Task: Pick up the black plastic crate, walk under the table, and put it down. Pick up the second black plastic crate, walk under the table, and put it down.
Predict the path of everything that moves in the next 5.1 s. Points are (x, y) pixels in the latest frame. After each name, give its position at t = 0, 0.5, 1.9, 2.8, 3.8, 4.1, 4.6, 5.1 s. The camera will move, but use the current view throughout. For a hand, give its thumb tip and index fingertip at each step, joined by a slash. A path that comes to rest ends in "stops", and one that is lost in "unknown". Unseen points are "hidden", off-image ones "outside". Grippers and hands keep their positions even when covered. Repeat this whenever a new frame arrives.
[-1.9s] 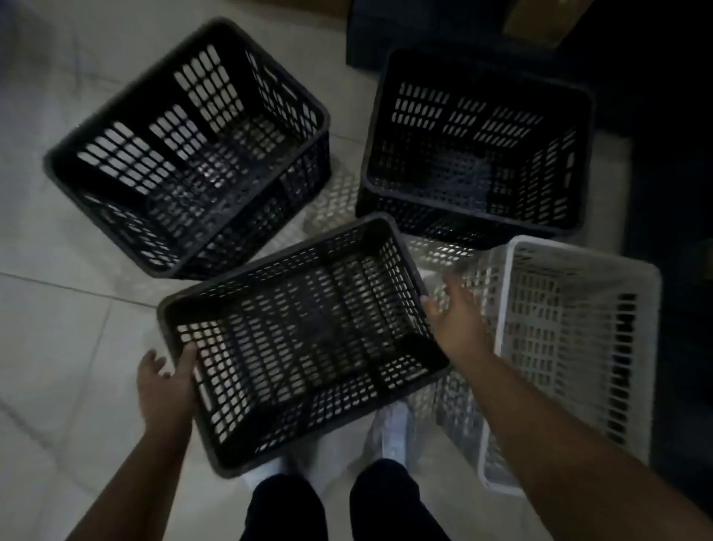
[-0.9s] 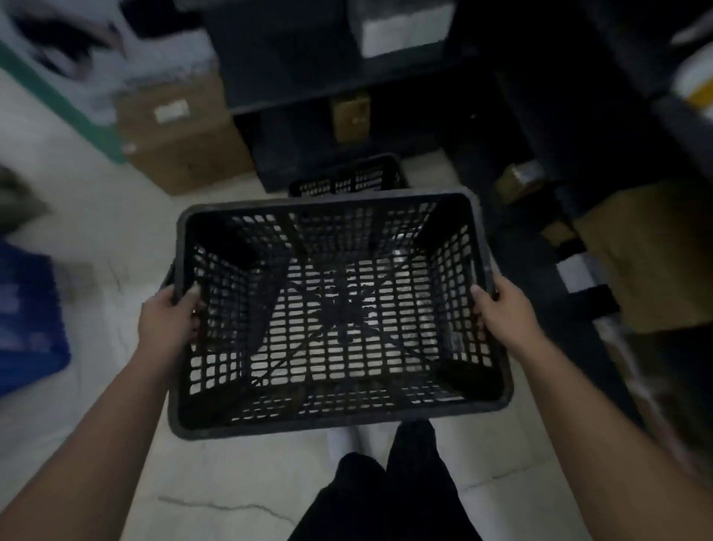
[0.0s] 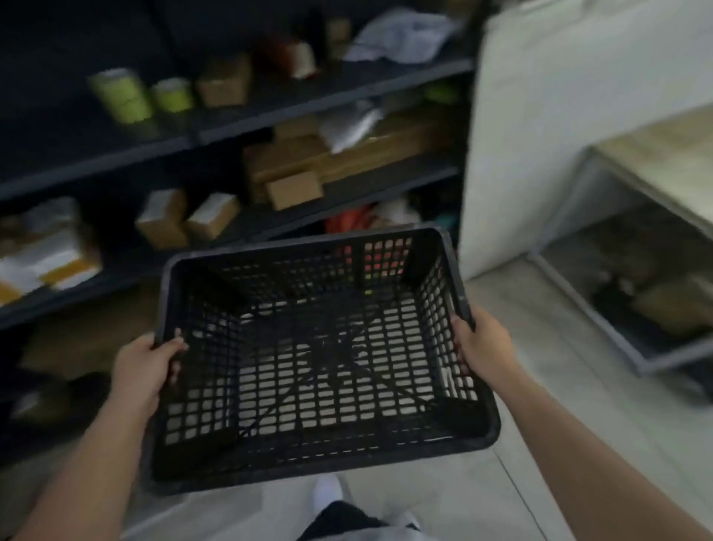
black plastic crate: (323, 357) (549, 300) (574, 349) (580, 360) stops
left hand: (181, 342)/(183, 336) (459, 223)/(461, 223) (543, 296)/(542, 300) (627, 181)/(608, 162) outside outside outside outside
right hand: (455, 316)/(453, 326) (702, 361)/(691, 359) (627, 400)/(626, 399) outside (162, 347)/(139, 332) outside outside outside

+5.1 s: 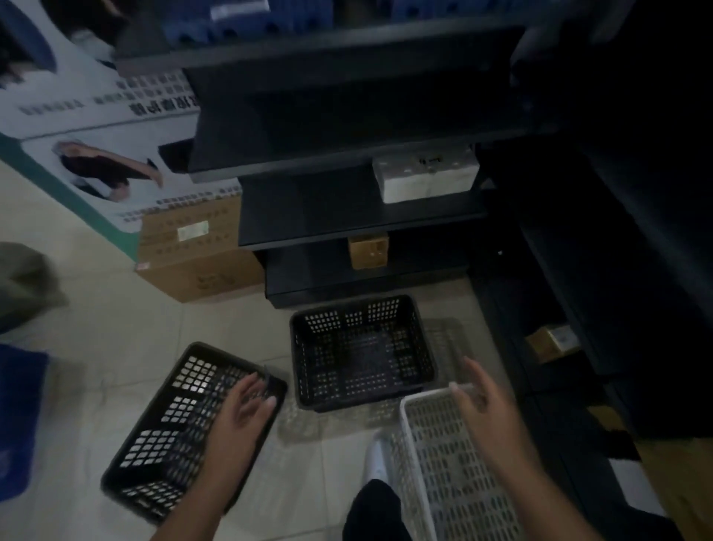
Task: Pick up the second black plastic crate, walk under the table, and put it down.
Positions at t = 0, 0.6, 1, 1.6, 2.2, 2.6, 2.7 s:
black plastic crate: (361, 352) (361, 352) (359, 353) (378, 307) outside hidden hidden
left hand: (273, 403)/(262, 377) (308, 349)/(292, 345) (299, 348)/(295, 349) (287, 272)/(283, 275) (525, 343)/(540, 338) unknown
right hand: (453, 384)/(463, 356) (420, 336)/(435, 328) (421, 336)/(423, 334) (485, 315)/(491, 309) unknown

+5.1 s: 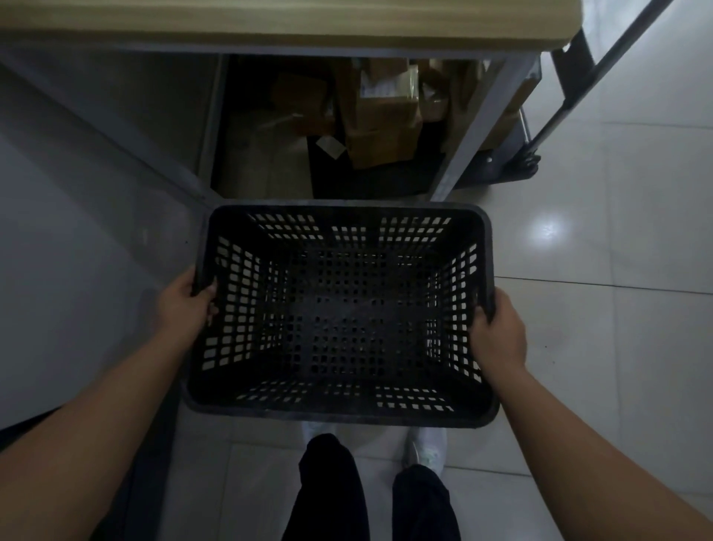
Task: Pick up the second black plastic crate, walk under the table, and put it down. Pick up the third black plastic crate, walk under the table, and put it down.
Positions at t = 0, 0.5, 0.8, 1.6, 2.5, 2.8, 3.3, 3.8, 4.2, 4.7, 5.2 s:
left hand: (212, 285)/(214, 276) (216, 292)/(201, 271) (200, 302)/(157, 255) unknown
right hand: (480, 310)/(480, 295) (472, 312)/(486, 287) (458, 309)/(487, 264) unknown

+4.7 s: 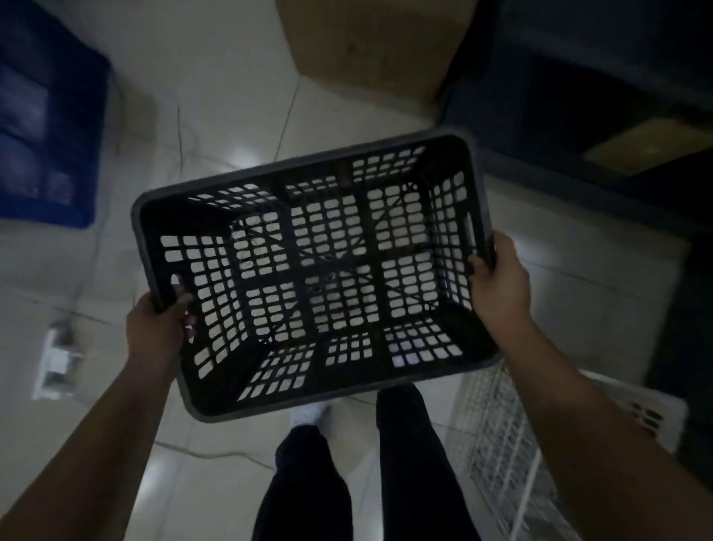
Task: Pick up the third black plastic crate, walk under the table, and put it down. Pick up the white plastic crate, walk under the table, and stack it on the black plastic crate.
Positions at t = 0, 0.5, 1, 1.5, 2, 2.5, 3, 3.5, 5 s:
black plastic crate: (321, 274) outside hidden hidden hidden hidden outside outside hidden
left hand: (189, 299)/(184, 293) (269, 417)/(293, 364) unknown
right hand: (480, 258)/(481, 234) outside unknown

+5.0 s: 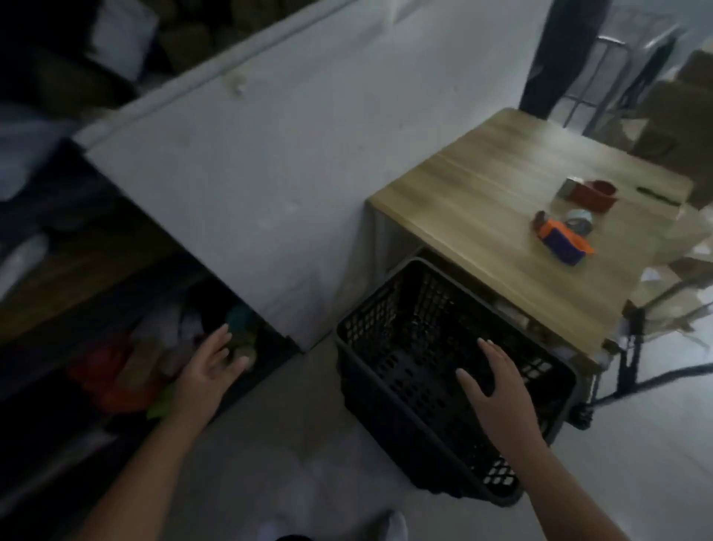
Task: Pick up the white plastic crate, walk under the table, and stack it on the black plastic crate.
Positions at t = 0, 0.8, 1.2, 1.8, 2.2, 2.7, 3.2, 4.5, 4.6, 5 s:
right hand: (457, 370)/(479, 337) outside outside outside outside outside outside outside outside outside

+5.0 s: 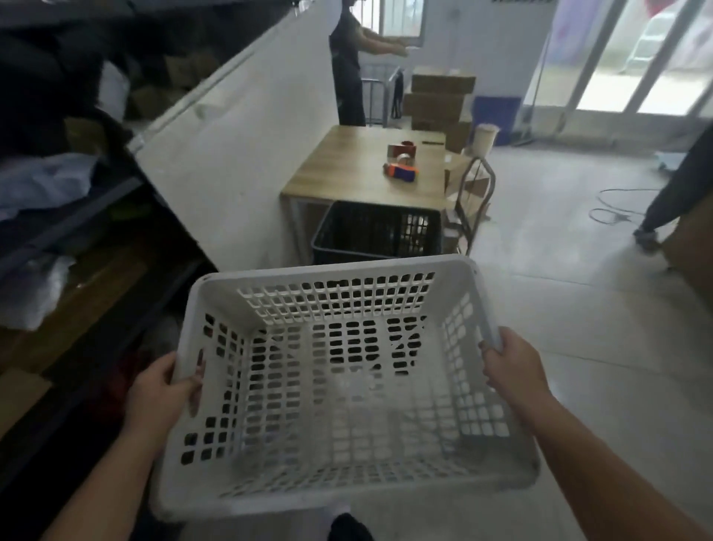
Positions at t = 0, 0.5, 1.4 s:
white plastic crate: (343, 388) (370, 202) (382, 185)
left hand: (203, 375)/(199, 354) (281, 168)/(284, 161) (318, 156)/(318, 153)
right hand: (485, 344)/(483, 351) (478, 185)/(476, 187) (453, 163)/(455, 168)

